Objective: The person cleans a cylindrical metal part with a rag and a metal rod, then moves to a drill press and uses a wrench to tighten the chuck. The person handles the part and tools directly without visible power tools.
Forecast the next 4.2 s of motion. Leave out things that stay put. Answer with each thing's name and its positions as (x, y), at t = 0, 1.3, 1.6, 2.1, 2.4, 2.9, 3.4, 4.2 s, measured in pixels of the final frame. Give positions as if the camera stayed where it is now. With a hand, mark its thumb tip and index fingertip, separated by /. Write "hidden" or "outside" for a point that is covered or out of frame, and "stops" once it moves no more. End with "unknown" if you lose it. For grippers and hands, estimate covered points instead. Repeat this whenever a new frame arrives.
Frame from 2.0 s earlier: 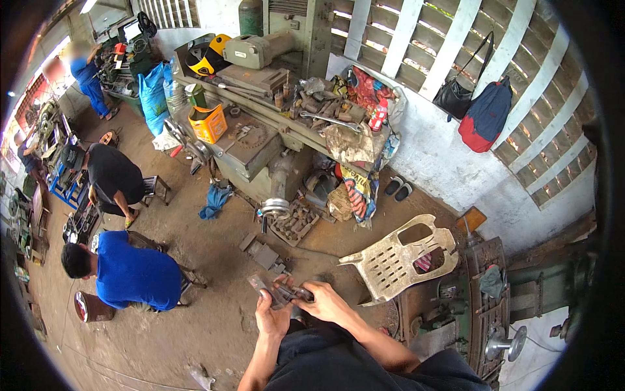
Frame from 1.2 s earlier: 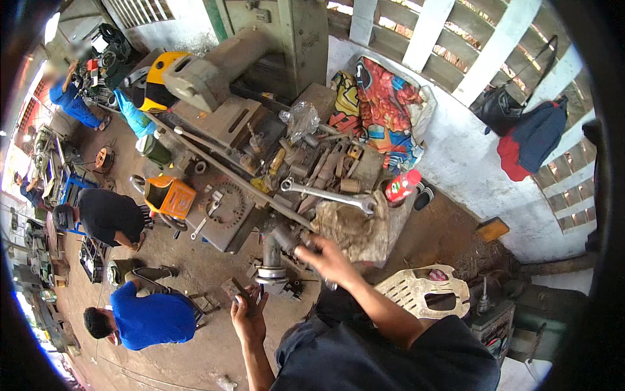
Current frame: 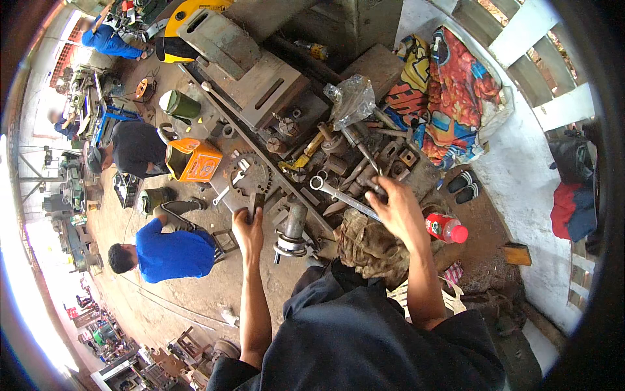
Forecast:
twist drill bit: hidden (370, 243) (371, 241) (383, 242) (391, 247) (388, 243) (375, 238) (375, 238)
flat rusty metal block: (257, 204) (262, 188) stops
short slotted steel collet: (388, 202) (388, 202) (388, 202) (388, 202) (384, 205) (355, 201) (376, 196) (376, 196)
rusty hollow collet: hidden (336, 164) (336, 164) (336, 164) (336, 164) (336, 164) (333, 169) (326, 176)
left hand: (259, 210)/(250, 211) (279, 212)/(272, 199) (338, 231)/(342, 217) (379, 214)/(395, 195) (376, 209)/(390, 195) (349, 206)/(346, 192) (342, 175)/(332, 155) (311, 171)/(318, 172)
right hand: (369, 194)/(376, 187) (365, 238)/(370, 225) (365, 239)/(370, 224) (376, 244)/(380, 234) (382, 247)/(384, 235) (375, 243)/(375, 233) (366, 239)/(367, 229) (366, 239)/(367, 230)

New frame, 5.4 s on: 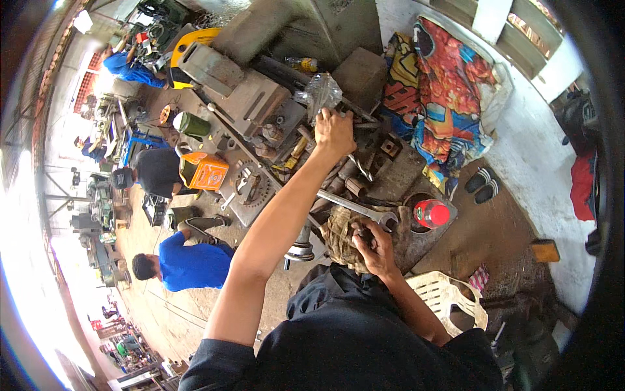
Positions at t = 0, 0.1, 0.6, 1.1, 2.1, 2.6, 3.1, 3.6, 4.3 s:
crumpled clear plastic bag: (321, 94) (321, 94) (321, 94) (321, 94) (321, 94) (321, 94) (321, 94) (317, 80) (313, 76)
short slotted steel collet: (355, 187) (355, 187) (355, 187) (355, 187) (356, 186) (306, 173) hidden hidden hidden
dark steel collet: hidden hidden (319, 147) (317, 162) (331, 153) stops
left hand: (345, 142)/(345, 116) (345, 139)/(345, 116) (314, 146)/(317, 133) (323, 176)/(316, 153) (349, 197)/(358, 177) (312, 172)/(303, 156) (318, 141)/(325, 122) (327, 117)/(328, 98) (310, 101)/(300, 75)

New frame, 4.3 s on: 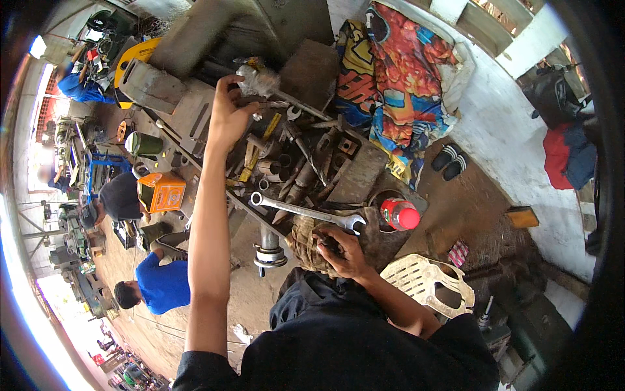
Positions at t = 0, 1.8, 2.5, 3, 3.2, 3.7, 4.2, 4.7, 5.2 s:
crumpled clear plastic bag: (256, 80) (221, 169) stops
twist drill bit: (330, 243) (295, 253) (302, 245) (342, 250) (337, 248) (337, 241) (341, 238) (340, 236) (335, 240)
brown slotted collet with shank: hidden (257, 230) (248, 242) (236, 238) (254, 235) (253, 221) (246, 225) (274, 224) (262, 211)
left hand: (256, 106)/(243, 80) (247, 235)/(257, 224) (243, 247)/(246, 239) (248, 242)/(231, 238) (265, 240)/(250, 233) (265, 222)/(249, 215) (265, 216)/(247, 212) (271, 232)/(282, 214) (281, 209)/(278, 197)
right hand: (318, 246)/(318, 231) (277, 264)/(286, 244) (290, 254)/(297, 238) (327, 252)/(332, 242) (325, 250)/(329, 238) (326, 246)/(328, 234) (330, 241)/(335, 231) (328, 240)/(335, 228) (324, 244)/(329, 232)

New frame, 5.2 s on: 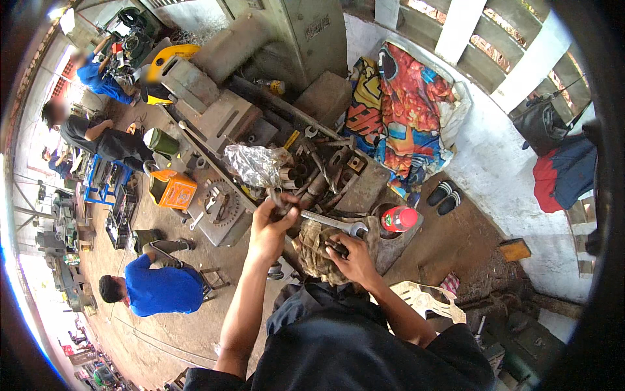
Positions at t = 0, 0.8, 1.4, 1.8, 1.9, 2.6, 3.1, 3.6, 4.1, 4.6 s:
slotted collet with cutter bit: hidden hidden hidden hidden hidden (324, 218) (330, 239) (282, 230) (278, 165) (298, 206)
brown slotted collet with shank: (280, 206) (284, 134) hidden hidden hidden (297, 125) stops
left hand: (295, 209)/(294, 198) (294, 139)/(292, 131) (297, 131)/(308, 114) (295, 150)/(311, 135) (293, 150)/(311, 136) (311, 225)/(327, 203) (319, 246)/(332, 222) (291, 246)/(277, 215) (285, 170)/(271, 157) (282, 189)/(300, 193)

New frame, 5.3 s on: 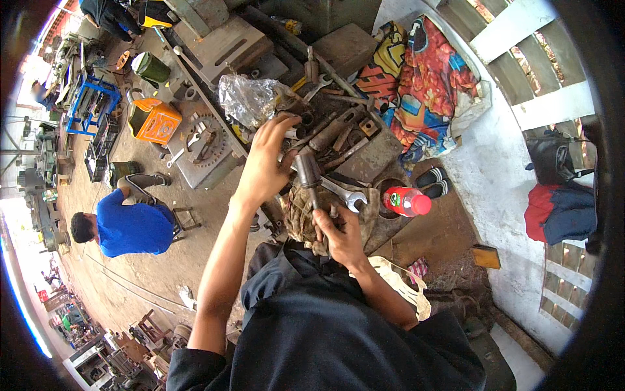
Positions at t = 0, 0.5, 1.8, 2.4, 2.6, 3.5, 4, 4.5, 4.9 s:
crumpled clear plastic bag: (250, 100) (250, 100) (250, 100) (250, 100) (250, 100) (219, 137) (248, 192) (323, 189) (323, 189)
twist drill bit: (335, 217) (336, 220) (330, 216) hidden hidden hidden hidden hidden (280, 112)
slotted collet with cutter bit: (309, 171) (309, 178) (304, 180) (321, 168) (331, 167) (329, 116) (337, 118) (340, 142) (260, 125)
left hand: (289, 150)/(293, 120) (286, 144)/(308, 113) (282, 145)/(309, 120) (308, 131)/(323, 105) (308, 141)/(320, 120) (217, 161)/(215, 150) (265, 199)/(261, 191) (268, 167)/(253, 145) (256, 135)/(247, 127)
right hand: (314, 212)/(313, 223) (317, 217)/(317, 226) (314, 216)/(314, 222) (326, 206)/(321, 214) (334, 200)/(326, 207) (329, 140)/(332, 157) (329, 125)/(350, 135) (329, 148)/(333, 146) (264, 134)/(274, 117)

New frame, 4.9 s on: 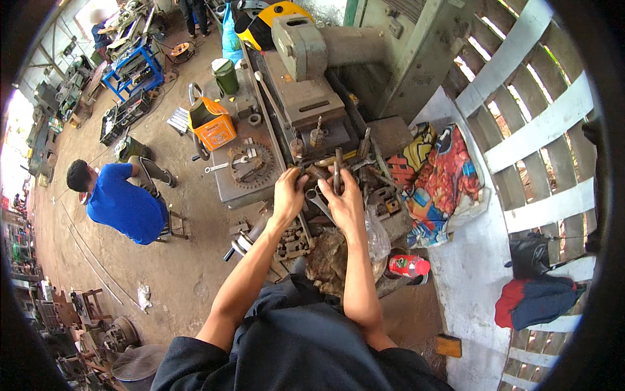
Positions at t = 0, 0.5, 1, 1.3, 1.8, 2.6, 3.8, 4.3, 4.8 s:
large combination wrench: (321, 205) (321, 205) (321, 205) (321, 205) (321, 205) (321, 205) (321, 205) (321, 205) (315, 230)
twist drill bit: (338, 171) (339, 205) hidden hidden hidden hidden hidden (345, 207) (351, 205)
slotted collet with cutter bit: (318, 174) (300, 230) (303, 238) (300, 252) (270, 263) (250, 253) (278, 262) (269, 268) (267, 253)
left hand: (304, 180)/(297, 171) (288, 205)/(300, 216) (291, 214)/(310, 224) (259, 202)/(288, 199) (231, 211)/(243, 230) (213, 209)/(213, 221) (296, 267)/(283, 249) (291, 256)/(278, 263) (285, 243)/(275, 251)
right hand: (320, 183)/(330, 172) (342, 226)/(344, 197) (299, 242)/(303, 225) (303, 244)/(292, 255) (269, 271)/(273, 260) (275, 286)/(275, 259) (279, 274)/(274, 249) (351, 220)/(351, 206) (359, 276)/(346, 246)

